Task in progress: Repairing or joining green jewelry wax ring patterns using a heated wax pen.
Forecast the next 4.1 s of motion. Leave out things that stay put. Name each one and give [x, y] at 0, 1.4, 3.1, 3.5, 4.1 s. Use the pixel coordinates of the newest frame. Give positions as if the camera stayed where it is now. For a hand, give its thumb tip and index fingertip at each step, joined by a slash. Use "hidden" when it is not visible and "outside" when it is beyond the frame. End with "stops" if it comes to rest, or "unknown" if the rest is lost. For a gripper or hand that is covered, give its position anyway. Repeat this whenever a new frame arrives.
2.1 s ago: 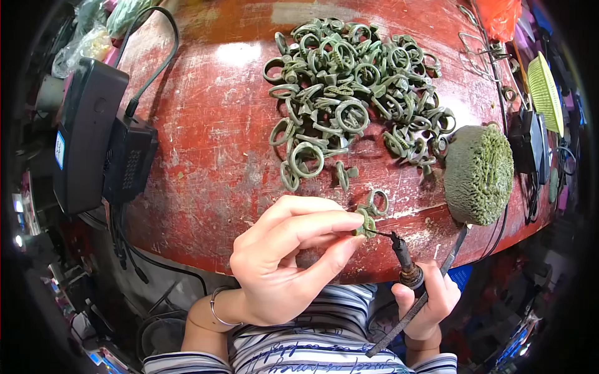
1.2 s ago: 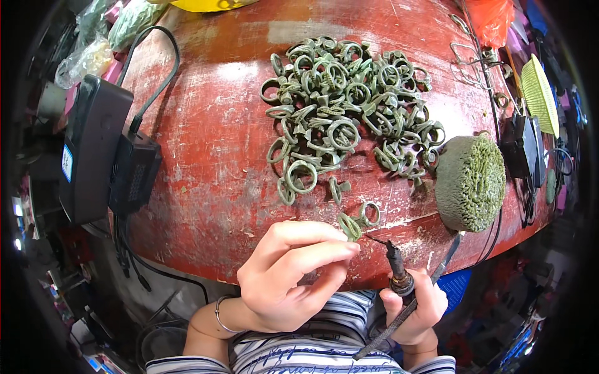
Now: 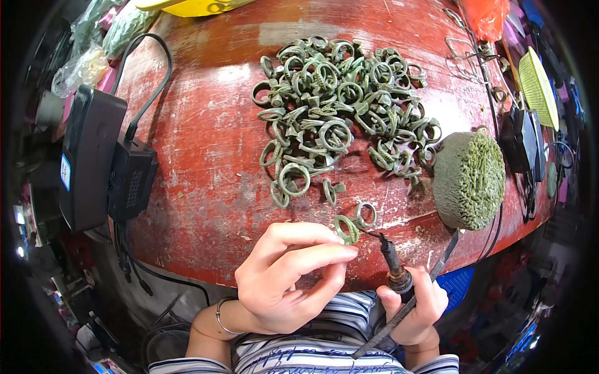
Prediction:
black heated wax pen: [395, 267] [411, 268] [402, 275] [401, 274] [413, 270]
green wax ring: [346, 230] hidden [304, 274] [304, 273] [310, 275]
green wax ring: [365, 215] [359, 219] [363, 242] stops
left hand: [339, 260]/[347, 244] [351, 231]/[352, 208] [347, 257]/[343, 234] [346, 257]/[342, 234] [348, 259]/[351, 243]
right hand: [364, 292]/[397, 270] [379, 292]/[399, 271] [378, 294]/[405, 277] [378, 293]/[405, 277] [384, 291]/[407, 272]

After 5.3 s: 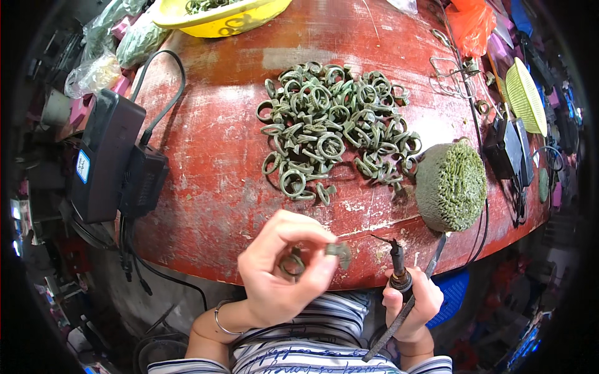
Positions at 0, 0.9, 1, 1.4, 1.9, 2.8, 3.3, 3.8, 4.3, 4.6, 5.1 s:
black heated wax pen: [399, 269] [397, 255] [392, 255] [385, 245] [422, 254] [396, 276] [392, 273] [393, 274] [401, 270] [392, 270] [396, 263]
long flat metal blade: [411, 301] [408, 293] [402, 296] [395, 291] [407, 299] stops
green wax ring: [325, 193] [339, 209] [341, 216] [353, 232] [373, 254] [357, 243] [359, 243] [358, 241] [353, 234] [352, 233] [355, 242]
left hand: [329, 259]/[326, 237] [338, 209]/[341, 196] [345, 220]/[343, 209] [355, 237]/[353, 217] [361, 265]/[366, 246] [344, 250]/[344, 233] [344, 253]/[344, 233] [347, 254]/[345, 232] [344, 255]/[347, 242] stops
right hand: [370, 290]/[393, 272] [369, 279]/[390, 262] [364, 280]/[385, 261] [355, 274]/[374, 255] [368, 271]/[377, 253] [375, 294]/[398, 277] [372, 294]/[398, 277] [373, 293]/[398, 278] [376, 292]/[398, 275] [370, 290]/[396, 274] [371, 289]/[396, 269]

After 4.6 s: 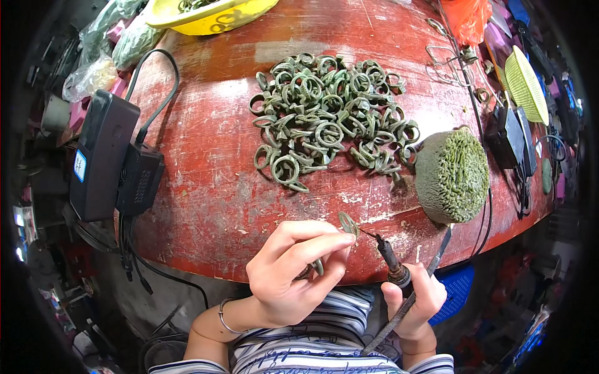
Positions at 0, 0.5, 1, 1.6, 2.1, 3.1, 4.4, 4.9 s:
black heated wax pen: [393, 265] [397, 257] [388, 158] [397, 247] [404, 249] [393, 264] [392, 263] [388, 258]
long flat metal blade: [412, 296] [413, 297] [406, 217] [406, 295] [405, 290] [413, 297] [412, 296] [408, 296]
green wax ring: hidden hidden hidden [361, 250] [358, 243] [354, 232] [348, 220] [346, 222]
left hand: [336, 250]/[344, 239] [339, 249]/[343, 234] [303, 240]/[321, 230] [347, 251]/[357, 230] [346, 247]/[351, 229] [340, 242]/[342, 226] [334, 247]/[344, 234] [339, 247]/[346, 232]
right hand: [371, 285]/[397, 268] [371, 284]/[398, 263] [387, 187]/[398, 171] [355, 272]/[359, 253] [356, 271]/[372, 245] [370, 283]/[398, 271] [370, 280]/[395, 266] [367, 279]/[393, 263]

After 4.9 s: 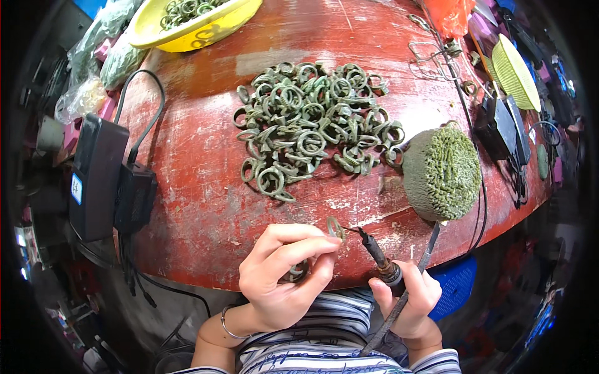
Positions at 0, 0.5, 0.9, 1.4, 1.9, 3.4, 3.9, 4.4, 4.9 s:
black heated wax pen: [382, 261] [365, 164] [363, 154] [405, 203] [399, 263] [391, 272] [395, 271] [391, 272] [396, 271]
long flat metal blade: [404, 296] [389, 222] [386, 221] [409, 286] [409, 300] stops
green wax ring: [335, 229] [290, 253] hidden hidden hidden hidden hidden hidden hidden
left hand: [330, 254]/[334, 239] [269, 233]/[288, 230] [301, 260]/[303, 251] [321, 253]/[320, 223] [331, 261]/[321, 240] [335, 262]/[321, 241] [333, 260]/[319, 241] stops
right hand: [362, 283]/[387, 265] [360, 192]/[375, 161] [348, 188]/[365, 169] [350, 242]/[347, 239] [368, 291]/[386, 259] [366, 290]/[391, 272] [369, 292]/[392, 274] stops

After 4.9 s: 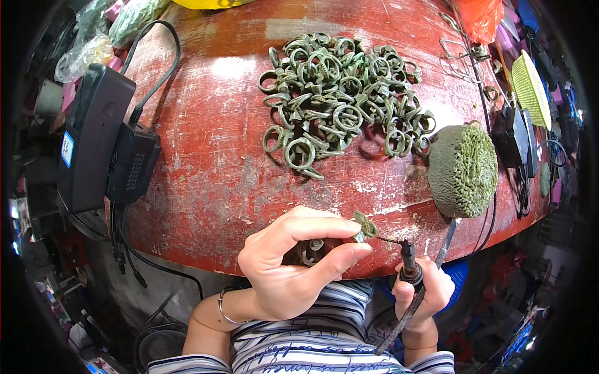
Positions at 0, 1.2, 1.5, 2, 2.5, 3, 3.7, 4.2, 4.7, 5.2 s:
black heated wax pen: [409, 264] [409, 264] [405, 262] [399, 258] [425, 186] [434, 195] [425, 218] [401, 261] [401, 260] [412, 264]
long flat metal blade: [420, 294] [419, 294] [417, 294] [415, 292] [429, 251] [426, 287] [422, 274] [416, 295] [415, 294] [421, 293]
green wax ring: [364, 226] [366, 218] [363, 218] [363, 218] [329, 230] hidden hidden hidden hidden hidden
green wax ring: hidden hidden hidden hidden hidden [380, 216] [371, 225] [366, 221] stops
left hand: [354, 247]/[342, 228] [357, 244]/[350, 229] [359, 242]/[354, 226] [354, 243]/[350, 232] [306, 219]/[314, 209] [356, 245]/[351, 221] [358, 241]/[351, 221] [353, 239]/[345, 219] [347, 239]/[341, 219] [346, 237]/[341, 218]

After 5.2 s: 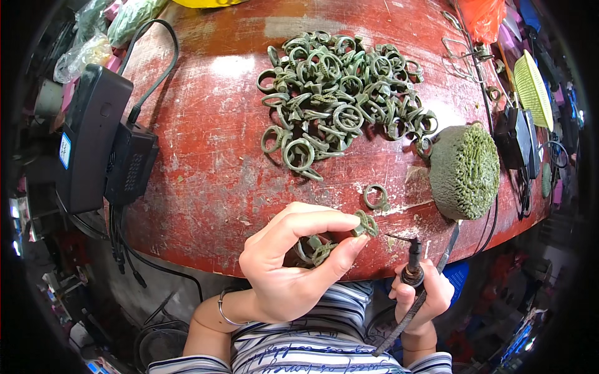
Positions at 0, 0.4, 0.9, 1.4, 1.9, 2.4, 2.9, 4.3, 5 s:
black heated wax pen: [413, 266] [409, 262] [403, 260] [395, 257] [416, 246] [400, 215] [417, 212] [398, 271] [401, 270]
long flat metal blade: [421, 295] [420, 294] [416, 295] [414, 294] [421, 281] [414, 269] [415, 271] [413, 299] [414, 298]
green wax ring: [366, 224] [363, 218] [363, 213] [361, 215] [351, 233] hidden hidden hidden hidden
green wax ring: [376, 196] [376, 196] [376, 196] [376, 196] [376, 196] [373, 215] [373, 239] [363, 230] [363, 228]
left hand: [346, 239]/[340, 220] [352, 240]/[352, 223] [348, 245]/[359, 229] [341, 242]/[353, 233] [346, 240]/[339, 219] [354, 257]/[347, 236] [367, 247]/[374, 218] [349, 246]/[335, 228] [349, 244]/[334, 228]
right hand: [384, 285]/[402, 268] [380, 285]/[401, 266] [374, 281]/[401, 262] [367, 281]/[398, 261] [380, 255]/[412, 225] [381, 237]/[390, 220] [376, 241]/[385, 224] [368, 287]/[395, 271] [371, 286]/[397, 271]

